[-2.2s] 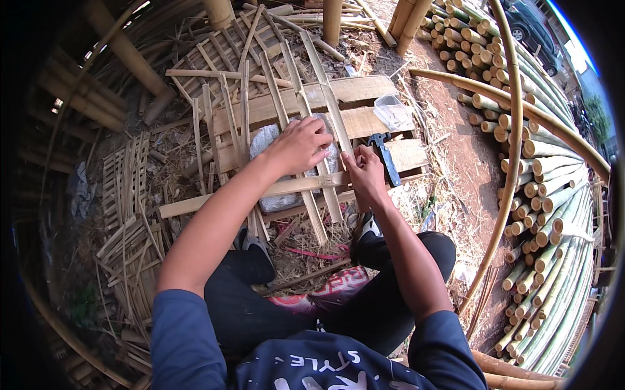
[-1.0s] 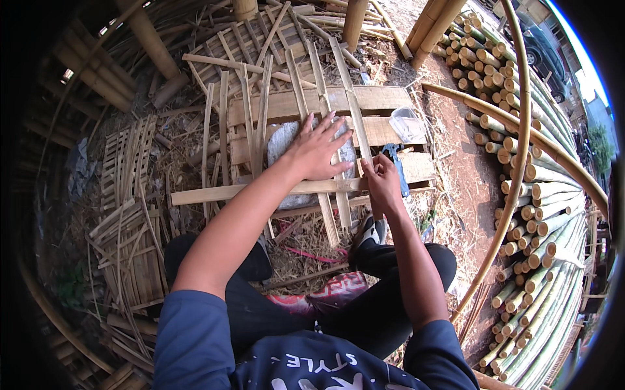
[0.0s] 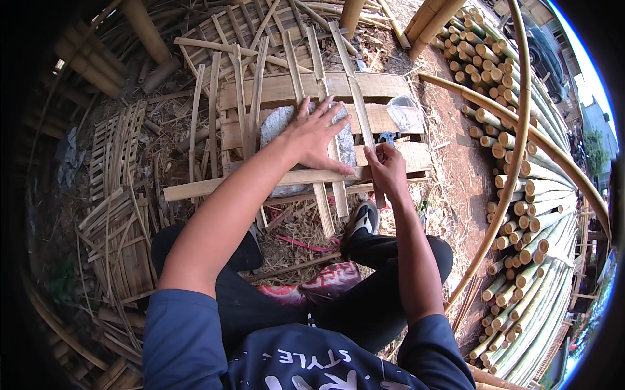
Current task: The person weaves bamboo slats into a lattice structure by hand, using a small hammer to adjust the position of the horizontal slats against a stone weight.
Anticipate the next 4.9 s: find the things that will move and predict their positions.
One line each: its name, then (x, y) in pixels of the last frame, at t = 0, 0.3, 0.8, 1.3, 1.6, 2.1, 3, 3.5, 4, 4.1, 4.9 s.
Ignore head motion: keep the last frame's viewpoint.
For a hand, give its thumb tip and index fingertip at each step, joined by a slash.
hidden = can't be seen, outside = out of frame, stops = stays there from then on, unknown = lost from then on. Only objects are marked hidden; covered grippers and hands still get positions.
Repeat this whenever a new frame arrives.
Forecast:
bamboo slat lattice with crosspiece: (288, 139) (289, 139) (292, 140) (288, 145) (279, 143) (283, 142) (285, 146) (276, 149) (277, 139) (274, 138) (274, 133)
right hand: (366, 149)/(374, 158) (380, 154)/(398, 139) (355, 88)/(373, 77) (346, 78)/(353, 87) (339, 82)/(350, 85) (351, 86)/(358, 91) (352, 86)/(359, 89) (344, 83)/(354, 79) (348, 82)/(357, 80) (345, 82)/(353, 82) (343, 85)/(350, 84)

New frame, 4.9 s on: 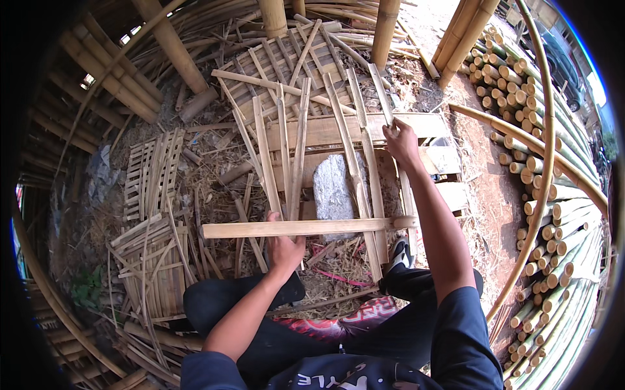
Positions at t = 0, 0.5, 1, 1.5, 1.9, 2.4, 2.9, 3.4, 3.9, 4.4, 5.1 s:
left hand: (301, 232)/(277, 212) (296, 311)/(283, 276) (359, 189)/(342, 170) (353, 184)/(337, 173) (353, 184)/(338, 173) (352, 179)/(337, 168) (349, 180)/(334, 168) (347, 180)/(333, 168) (374, 189)/(361, 154) (382, 197)/(365, 153) (382, 198)/(366, 153)
right hand: (384, 127)/(390, 125) (380, 127)/(390, 121) (383, 126)/(393, 119) (379, 124)/(389, 118) (379, 123)/(389, 117) (376, 122)/(386, 114) (380, 122)/(391, 115) (382, 124)/(393, 116) (381, 124)/(392, 116) (382, 132)/(402, 116) (392, 157)/(397, 136)

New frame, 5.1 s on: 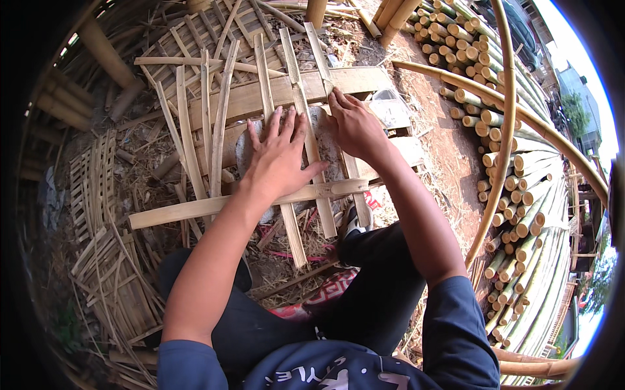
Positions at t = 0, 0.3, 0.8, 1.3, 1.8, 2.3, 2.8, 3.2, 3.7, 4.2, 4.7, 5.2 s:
right hand: (331, 116)/(334, 92) (338, 115)/(335, 95) (334, 122)/(338, 95) (340, 126)/(338, 94) (353, 192)/(357, 155) (362, 207)/(355, 180) (364, 203)/(351, 176) (365, 201)/(345, 176) (365, 199)/(346, 177) (362, 196)/(347, 176) (360, 199)/(348, 175) (358, 202)/(352, 176)

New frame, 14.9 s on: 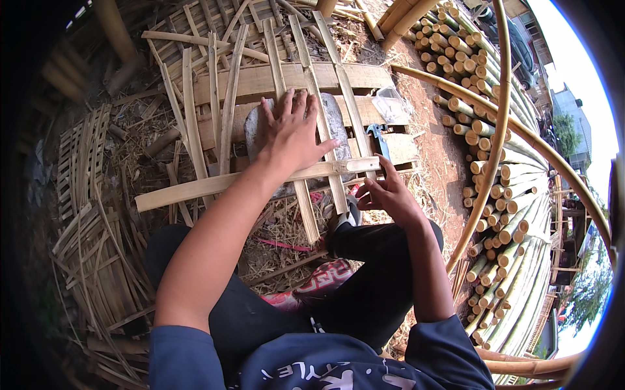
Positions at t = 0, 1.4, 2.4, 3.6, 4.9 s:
bamboo slat lattice with crosspiece: (269, 126) (258, 126) (242, 82) outside hidden
right hand: (367, 179)/(376, 158) (373, 166)/(370, 158) (410, 175)/(404, 160) unknown

